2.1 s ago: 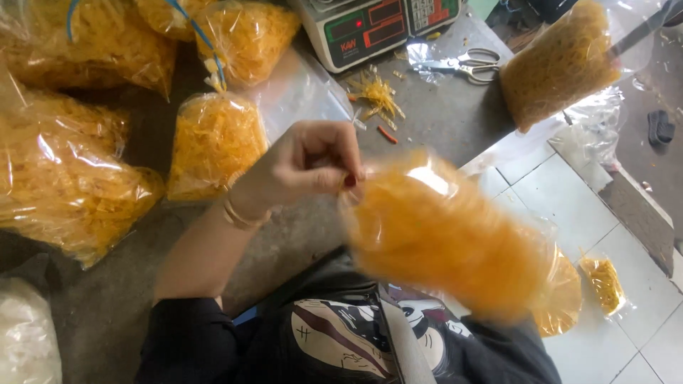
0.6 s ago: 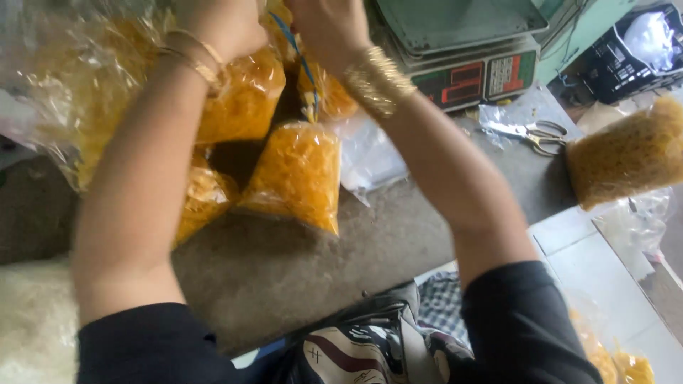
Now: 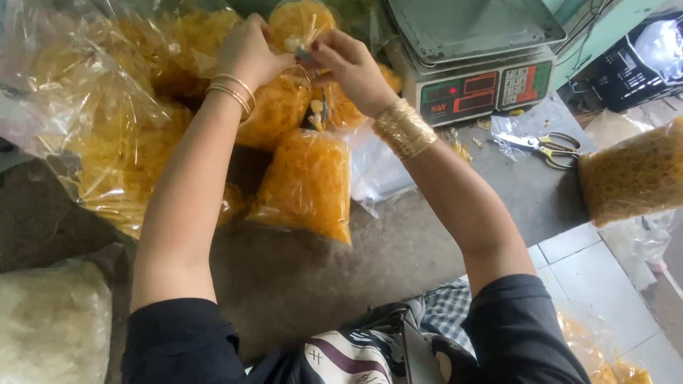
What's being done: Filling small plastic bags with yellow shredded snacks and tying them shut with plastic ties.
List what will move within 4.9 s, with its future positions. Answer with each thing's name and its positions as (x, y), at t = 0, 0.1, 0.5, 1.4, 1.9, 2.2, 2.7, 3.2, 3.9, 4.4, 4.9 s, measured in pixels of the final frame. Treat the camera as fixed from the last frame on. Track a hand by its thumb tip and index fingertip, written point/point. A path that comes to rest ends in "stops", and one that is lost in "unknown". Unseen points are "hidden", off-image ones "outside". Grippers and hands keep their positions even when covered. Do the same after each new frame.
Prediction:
small bag of yellow shredded snacks: (133, 176) (133, 176) (153, 186) (488, 305) (481, 258) (477, 254) (474, 248) (496, 247) (486, 269) (475, 272) (466, 247)
blue plastic tie string: (309, 59) (312, 67) (266, 66) stops
left hand: (296, 57)/(266, 36) (294, 58)/(266, 35) (127, 65)/(70, 47) (520, 212)/(507, 192) (420, 202)/(412, 183) (432, 198)/(414, 190) (430, 204)/(452, 191) (439, 213)/(436, 206) (429, 220)/(447, 232) (469, 218)/(472, 233) (470, 218)/(491, 192)
right hand: (317, 43)/(307, 50) (323, 45)/(321, 58) (403, 163)/(405, 151) (494, 245)/(514, 221) (556, 243)/(601, 238) (577, 220)/(593, 218) (570, 231)/(557, 209) (589, 251)/(585, 244) (569, 267)/(545, 257) (538, 241)/(516, 250) (497, 249)/(498, 246)

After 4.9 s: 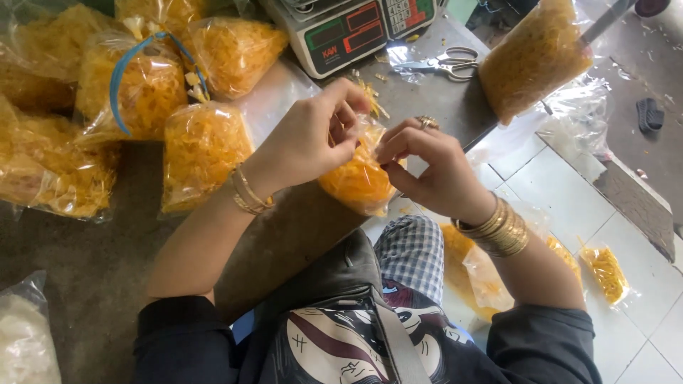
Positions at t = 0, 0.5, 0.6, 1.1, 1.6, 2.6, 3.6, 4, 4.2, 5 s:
small bag of yellow shredded snacks: (357, 173) (360, 179) (362, 179) (363, 180) (367, 167) (371, 159) (391, 205) (367, 106) (345, 125) (351, 119)
left hand: (354, 145)/(362, 112) (356, 140)/(368, 132) (358, 144)/(369, 133) (369, 164)/(372, 137) (363, 152)/(360, 146) (362, 134)/(358, 133) (345, 141)/(342, 135) (341, 119)/(346, 114) (348, 111)/(354, 113) (341, 113)/(330, 112)
right hand: (383, 165)/(379, 161) (376, 160)/(373, 153) (378, 158)/(376, 151) (375, 151)/(381, 142) (577, 45)/(571, 50) (628, 34)/(622, 38) (297, 208)/(291, 212) (382, 154)/(360, 163) (376, 140)/(353, 134) (366, 167)/(388, 163)

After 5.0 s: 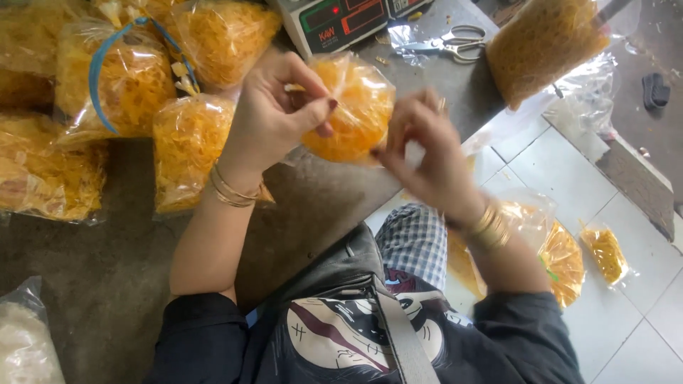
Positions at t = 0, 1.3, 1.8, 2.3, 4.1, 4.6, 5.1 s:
small bag of yellow shredded snacks: (348, 109) (404, 112) (389, 158) (386, 186) (351, 145) (352, 144) (342, 147)
left hand: (337, 103)/(324, 103) (382, 150)/(385, 148) (376, 140)/(375, 138) (385, 158)/(383, 160) (338, 111)/(327, 104) (335, 112)/(335, 107) (335, 112)/(333, 109)
right hand: (365, 161)/(388, 157) (380, 173)/(373, 131) (406, 153)/(400, 136) (420, 140)/(415, 157) unknown

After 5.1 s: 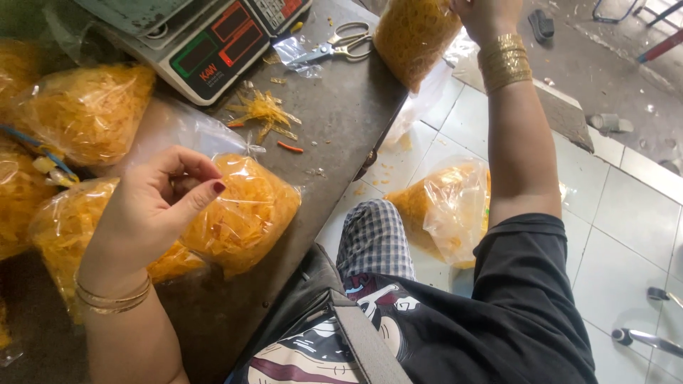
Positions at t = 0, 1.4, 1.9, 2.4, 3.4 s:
small bag of yellow shredded snacks: (240, 215) (240, 181) (265, 270) (249, 279) outside
blue plastic tie string: (27, 142) hidden hidden hidden outside
left hand: (218, 184)/(216, 180) (185, 161)/(187, 148) unknown
right hand: outside (233, 297)/(212, 273) (264, 208)/(253, 229) (250, 246)/(249, 231) outside

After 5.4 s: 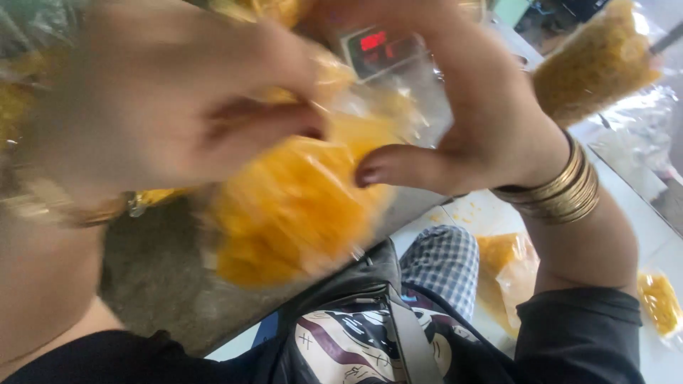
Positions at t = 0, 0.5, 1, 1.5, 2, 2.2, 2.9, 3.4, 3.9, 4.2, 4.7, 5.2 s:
small bag of yellow shredded snacks: (299, 203) (394, 165) (402, 151) (408, 193) (406, 179) (404, 179) (398, 199) (399, 183) (413, 175) (416, 172) (423, 171) (425, 167)
left hand: (312, 95)/(293, 79) (352, 150)/(336, 141) (335, 119)/(307, 97) (351, 110)/(338, 87) (351, 152)/(353, 132) (349, 147)/(351, 134) (397, 162)/(397, 167) (405, 143)/(413, 128) (421, 163)/(426, 136) (425, 144)/(423, 132) (421, 146)/(421, 143) (421, 147)/(421, 138)
right hand: (364, 178)/(351, 32) (463, 155)/(472, 156) (493, 140)/(522, 129) (536, 112)/(559, 97) (482, 158)/(472, 131) (487, 151)/(480, 144) (452, 155)/(436, 161) (431, 159)/(432, 151) (426, 148)/(436, 132) (462, 130)/(464, 100) outside/(679, 44) (673, 58)/(671, 51)

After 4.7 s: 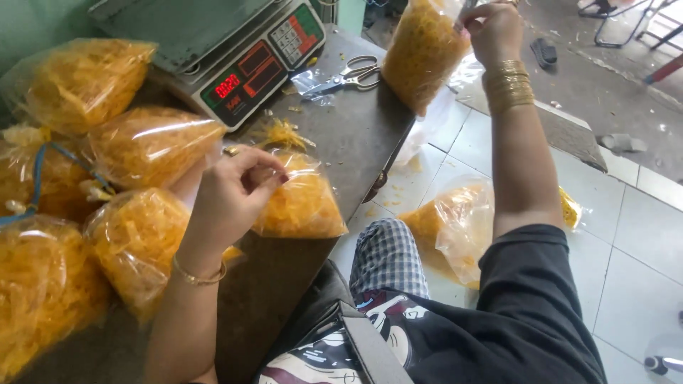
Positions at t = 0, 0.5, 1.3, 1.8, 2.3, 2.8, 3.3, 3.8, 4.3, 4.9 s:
small bag of yellow shredded snacks: (297, 201) (297, 196) (288, 203) (268, 196) (254, 180) (253, 226) (259, 157) (257, 150) (250, 175) (269, 178)
left hand: (284, 179)/(283, 176) (284, 180)/(281, 171) (278, 174)/(280, 168) (256, 163)/(261, 157) (234, 144)/(237, 141) (251, 185)/(256, 178) (250, 155)/(256, 152) (232, 155)/(221, 154) (228, 176)/(221, 172) (258, 203)/(258, 189)
right hand: (468, 17)/(459, 17) (461, 28)/(458, 23) (450, 37)/(441, 42) (282, 154)/(276, 158) (261, 233)/(262, 224) (308, 162)/(293, 189) (280, 169)/(258, 164) (264, 252)/(273, 230) (294, 243)/(284, 226) (300, 195)/(269, 175)

